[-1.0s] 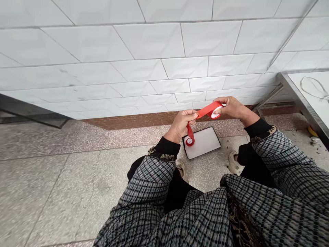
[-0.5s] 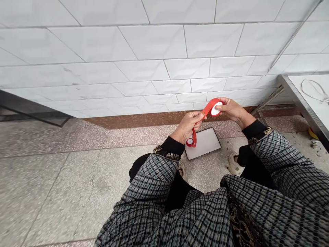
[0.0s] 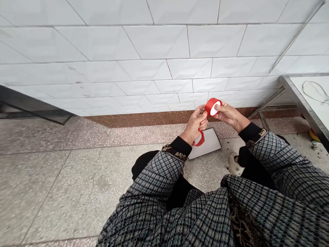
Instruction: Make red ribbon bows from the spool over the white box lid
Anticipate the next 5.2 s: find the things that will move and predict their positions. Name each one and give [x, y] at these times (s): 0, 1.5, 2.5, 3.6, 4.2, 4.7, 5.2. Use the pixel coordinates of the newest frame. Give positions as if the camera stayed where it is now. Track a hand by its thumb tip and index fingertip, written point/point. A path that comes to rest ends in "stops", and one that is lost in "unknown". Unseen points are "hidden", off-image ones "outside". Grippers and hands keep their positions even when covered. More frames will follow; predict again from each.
red ribbon on white spool: [213, 107] [216, 113] [215, 115] [212, 129] [214, 123] [216, 115] [218, 108]
left hand: [210, 111]/[208, 108] [209, 117]/[206, 117] [200, 111]/[193, 115] [200, 115]/[196, 119] [197, 116]/[190, 118] [200, 116]/[192, 118] [207, 113]/[199, 117]
right hand: [213, 106]/[211, 103] [215, 118]/[213, 113] [216, 120]/[215, 113] [215, 131]/[214, 126] [216, 125]/[216, 120] [216, 120]/[219, 112] [218, 111]/[220, 105]

